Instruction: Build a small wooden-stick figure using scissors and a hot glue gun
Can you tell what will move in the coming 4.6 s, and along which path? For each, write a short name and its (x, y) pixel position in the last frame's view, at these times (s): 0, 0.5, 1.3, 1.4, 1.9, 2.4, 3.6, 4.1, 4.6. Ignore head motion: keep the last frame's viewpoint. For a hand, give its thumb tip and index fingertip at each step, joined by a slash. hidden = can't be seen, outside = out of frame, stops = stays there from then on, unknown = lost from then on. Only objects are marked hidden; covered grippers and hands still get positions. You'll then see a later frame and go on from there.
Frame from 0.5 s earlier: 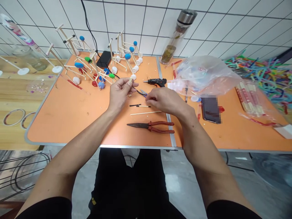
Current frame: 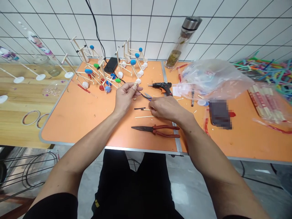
short glued wooden stick bundle: (136, 86) (140, 89) (146, 92) stops
thin wooden stick with black ends: (146, 109) (150, 88) (148, 88) stops
left hand: (140, 81)/(138, 86) (145, 85)/(142, 90) (151, 91)/(149, 92) stops
right hand: (155, 107)/(154, 111) (154, 95)/(154, 96) (152, 91)/(152, 91) (153, 91)/(152, 91) (153, 91)/(151, 91) (151, 91)/(150, 91) (154, 82)/(153, 90) (147, 91)/(149, 91) (150, 92)/(149, 91)

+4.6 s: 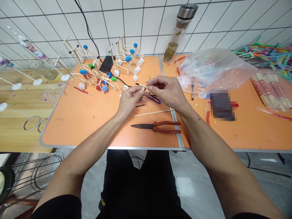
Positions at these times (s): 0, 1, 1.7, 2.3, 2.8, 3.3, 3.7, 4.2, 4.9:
short glued wooden stick bundle: (143, 89) (143, 89) (143, 90) (143, 89) (142, 89) (136, 91) (139, 89) (142, 85) (141, 87)
thin wooden stick with black ends: (144, 86) (143, 86) (144, 87) (144, 86) (143, 86) (136, 82) (139, 83) stops
left hand: (148, 88)/(146, 89) (148, 89)/(146, 89) (148, 89)/(146, 90) (148, 89)/(146, 89) (148, 88)/(146, 89) (141, 83)/(139, 86) (142, 86)/(140, 88) (135, 80)/(132, 82) (141, 84)/(136, 90)
right hand: (147, 89)/(147, 88) (147, 89)/(147, 88) (148, 89)/(147, 89) (148, 89)/(146, 89) (147, 84)/(148, 86) (142, 87)/(146, 87) (136, 97)/(141, 95) (143, 89)/(144, 91) (145, 89)/(144, 92)

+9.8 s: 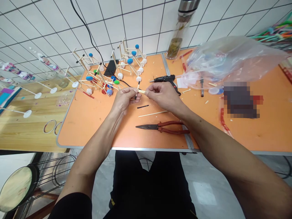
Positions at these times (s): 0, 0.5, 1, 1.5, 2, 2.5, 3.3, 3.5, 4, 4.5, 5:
thin wooden stick with black ends: (138, 89) (138, 89) (138, 89) (138, 90) (138, 91) (138, 92) (138, 91) (138, 90) (138, 90) (138, 89) (138, 83)
right hand: (146, 93)/(147, 96) (147, 93)/(148, 96) (147, 93)/(148, 96) (146, 94)/(147, 97) (146, 94)/(148, 97) (146, 94)/(148, 97) (146, 94)/(148, 97) (146, 94)/(148, 97) (146, 94)/(147, 97) (146, 93)/(147, 96) (142, 88)/(145, 91)

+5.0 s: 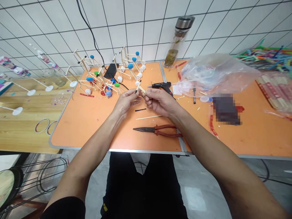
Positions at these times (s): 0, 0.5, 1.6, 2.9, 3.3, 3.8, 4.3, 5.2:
left hand: (142, 91)/(142, 93) (145, 92)/(145, 91) (143, 89)/(141, 89) (140, 91)/(136, 93) (140, 92)/(136, 95) (138, 93)/(137, 95) (138, 87)/(135, 93) (146, 91)/(143, 90)

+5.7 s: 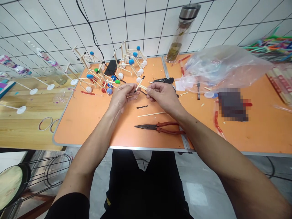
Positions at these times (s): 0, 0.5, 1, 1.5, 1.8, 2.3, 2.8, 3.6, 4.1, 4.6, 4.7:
left hand: (136, 83)/(135, 87) (141, 87)/(138, 91) (140, 89)/(139, 91) (142, 87)/(139, 91) (142, 89)/(139, 91) (141, 89)/(139, 91) (142, 89)/(139, 91) (141, 87)/(137, 79) (146, 89)/(141, 89) (141, 83)/(138, 90) (142, 84)/(139, 91)
right hand: (143, 90)/(148, 93) (146, 92)/(148, 95) (148, 92)/(148, 95) (147, 92)/(148, 95) (147, 92)/(147, 95) (147, 92)/(147, 95) (147, 92)/(148, 95) (147, 93)/(153, 93) (144, 91)/(148, 95) stops

